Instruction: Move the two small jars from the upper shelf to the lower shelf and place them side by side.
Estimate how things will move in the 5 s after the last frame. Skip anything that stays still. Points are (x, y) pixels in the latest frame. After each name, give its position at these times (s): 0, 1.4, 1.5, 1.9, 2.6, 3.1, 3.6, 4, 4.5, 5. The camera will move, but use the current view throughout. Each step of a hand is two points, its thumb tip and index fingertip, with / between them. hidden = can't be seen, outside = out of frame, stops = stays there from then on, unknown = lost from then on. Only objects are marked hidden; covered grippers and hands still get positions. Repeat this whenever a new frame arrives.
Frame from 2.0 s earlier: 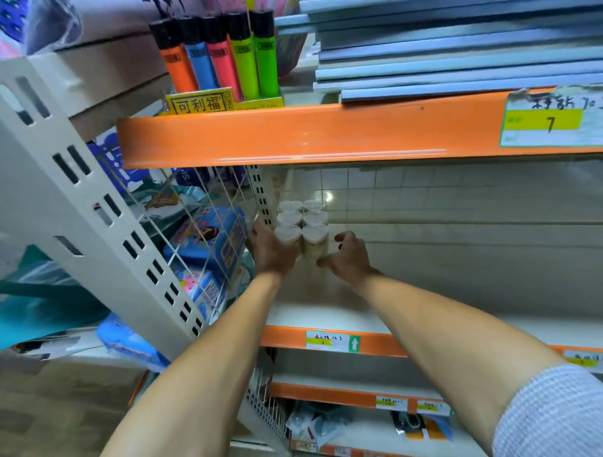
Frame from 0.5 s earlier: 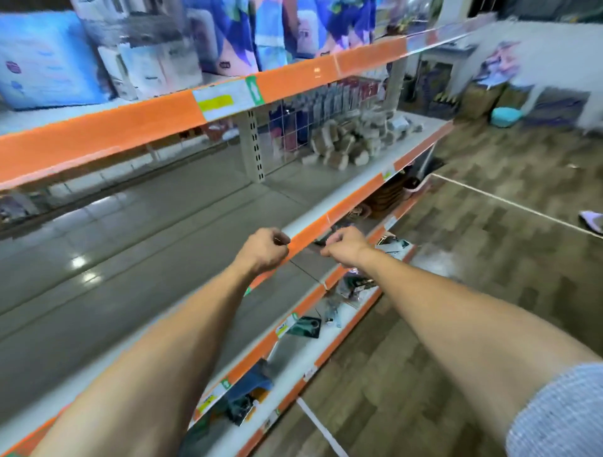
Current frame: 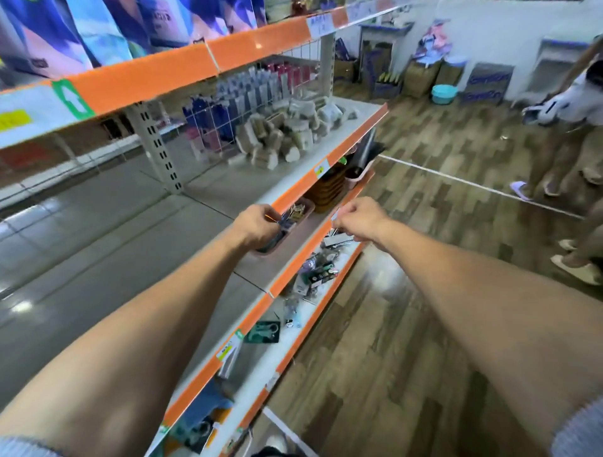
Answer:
small heart-shaped jar with white lid: hidden (302, 137) (302, 137) (302, 137) (301, 137) (300, 127) (297, 122) (291, 119) (285, 132) (289, 169)
small heart-shaped jar with white lid: hidden (310, 117) (310, 117) (310, 117) (308, 116) (312, 113) (316, 110) (313, 111) (299, 123) (288, 157)
left hand: (278, 225)/(281, 221) (302, 129)/(300, 132) (303, 129)/(300, 132) (308, 133)/(306, 130) (307, 133)/(298, 137) (312, 120)/(296, 127) (309, 115)/(291, 114) (305, 112)/(286, 111) (292, 132)/(291, 126) (291, 162)/(292, 165)
right hand: (331, 224)/(337, 222) (333, 130)/(333, 125) (334, 127)/(332, 122) (334, 119)/(326, 112) (317, 118)/(307, 109) (318, 115)/(313, 111) (318, 115)/(314, 107) (308, 104)/(312, 107) (302, 119)/(293, 122) (296, 151)/(283, 157)

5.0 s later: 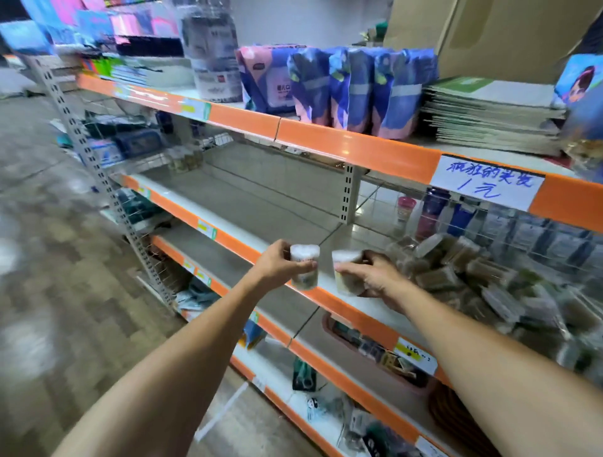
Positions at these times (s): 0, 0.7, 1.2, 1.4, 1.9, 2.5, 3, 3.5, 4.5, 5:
small heart-shaped jar with white lid: (304, 265) (156, 249) (89, 235) (86, 226) (99, 186) (132, 166) (151, 159) (159, 161) (155, 156) (161, 160)
small heart-shaped jar with white lid: (348, 271) (205, 242) (144, 229) (135, 219) (135, 186) (156, 172) (165, 167) (165, 163) (170, 164) (171, 166)
left hand: (315, 265)/(300, 262) (163, 247)/(149, 240) (93, 230)/(86, 226) (90, 222)/(81, 218) (102, 183)/(94, 178) (135, 164)/(130, 159) (150, 159)/(150, 154) (155, 164)/(156, 158) (157, 159)/(156, 151) (157, 163)/(161, 158)
right hand: (333, 266)/(344, 265) (187, 240)/(198, 235) (126, 230)/(135, 223) (116, 219)/(127, 213) (117, 183)/(129, 181) (144, 168)/(153, 169) (149, 162)/(166, 163) (155, 163)/(159, 161) (155, 159)/(171, 161) (159, 167)/(180, 164)

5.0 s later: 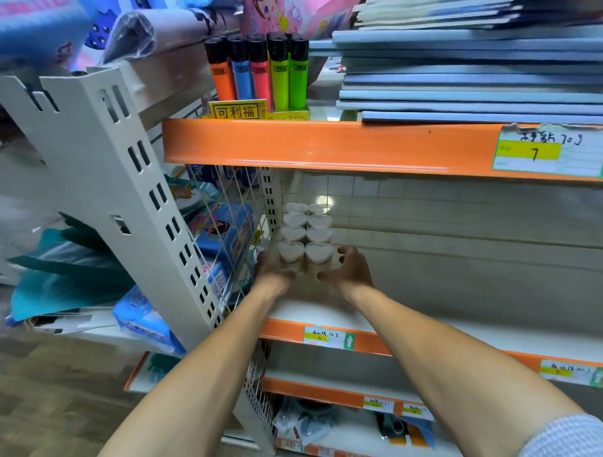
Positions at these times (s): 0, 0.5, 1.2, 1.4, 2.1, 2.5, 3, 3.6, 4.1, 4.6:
left hand: (301, 267)/(289, 252) (314, 261)/(302, 262) outside outside outside outside outside outside outside outside
right hand: (316, 275)/(339, 251) (397, 297)/(408, 270) outside outside outside outside outside outside outside outside

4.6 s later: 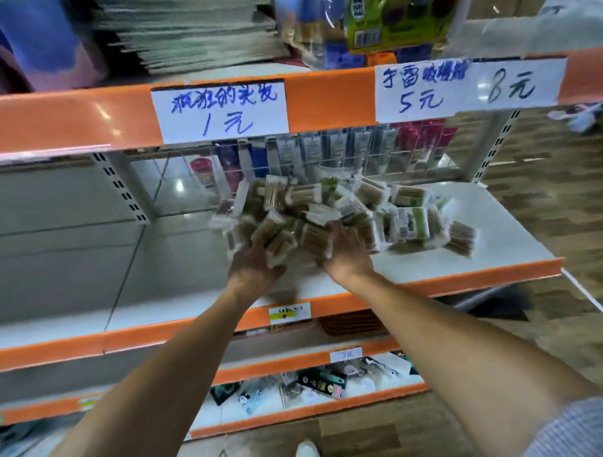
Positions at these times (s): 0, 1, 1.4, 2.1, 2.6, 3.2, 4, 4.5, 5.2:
small heart-shaped jar with white lid: hidden (254, 269) (251, 280) (241, 268) (182, 324) outside outside outside outside
small heart-shaped jar with white lid: hidden (315, 266) (311, 261) (303, 260) (234, 295) (16, 434) outside outside outside
left hand: (285, 270)/(264, 234) (253, 264)/(235, 248) (255, 290)/(241, 276) (233, 258)/(252, 262) (182, 306)/(199, 308) outside outside outside outside
right hand: (323, 263)/(328, 227) (291, 237)/(300, 229) (305, 275)/(307, 249) (291, 257)/(296, 249) (218, 292)/(230, 279) outside/(31, 410) outside outside outside

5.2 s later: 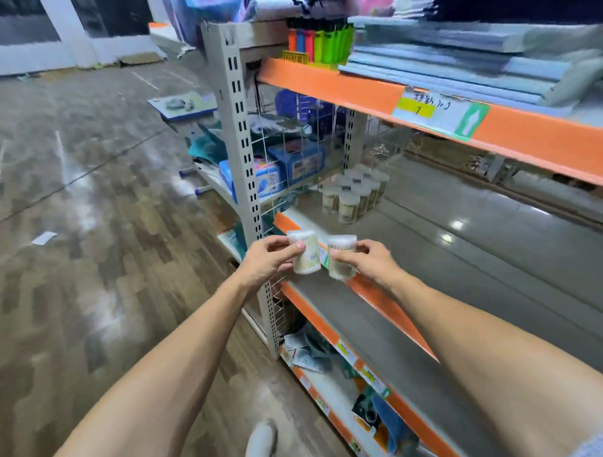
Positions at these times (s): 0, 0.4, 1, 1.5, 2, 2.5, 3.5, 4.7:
small heart-shaped jar with white lid: (304, 252) (302, 206) (305, 200) (312, 200) (310, 197) (309, 196) (311, 199) hidden
small heart-shaped jar with white lid: (342, 256) (327, 215) (324, 211) (330, 210) (325, 204) (327, 205) (328, 208) hidden
left hand: (303, 247)/(299, 245) (306, 207)/(302, 199) (307, 207)/(310, 197) (312, 206)/(319, 195) (310, 202)/(317, 188) (310, 202)/(317, 188) (304, 185)/(310, 177) outside
right hand: (330, 254)/(340, 252) (320, 219)/(331, 222) (322, 220)/(332, 213) (323, 216)/(339, 214) (321, 211)/(330, 211) (318, 209)/(335, 215) (344, 238)/(368, 237) outside

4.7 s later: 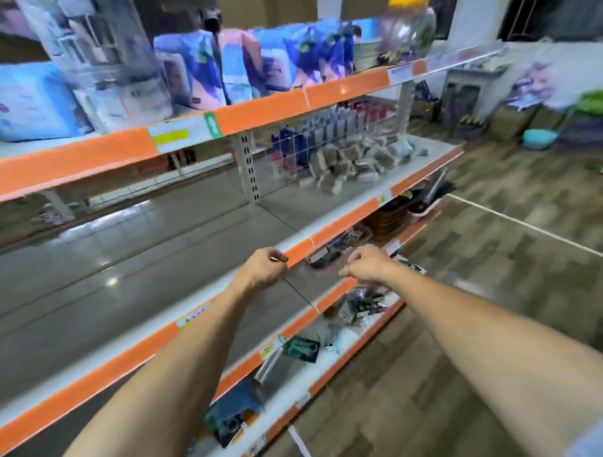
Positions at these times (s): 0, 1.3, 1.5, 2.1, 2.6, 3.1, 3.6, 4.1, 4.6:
small heart-shaped jar with white lid: hidden hidden hidden hidden hidden hidden (364, 152) (360, 169) (354, 168)
left hand: (283, 269)/(287, 264) (347, 185)/(346, 184) (346, 171)/(343, 172) (356, 158)/(342, 173) (349, 178)/(333, 169) (348, 170)/(332, 161) (346, 160)/(329, 154) (344, 162)/(334, 157) (341, 161)/(336, 154)
right hand: (337, 274)/(350, 273) (386, 191)/(390, 188) (382, 183)/(385, 181) (374, 156)/(373, 158) (360, 160)/(356, 147) (351, 160)/(354, 148) (361, 141)/(360, 142) (360, 175)/(357, 173) (354, 166)/(353, 168)

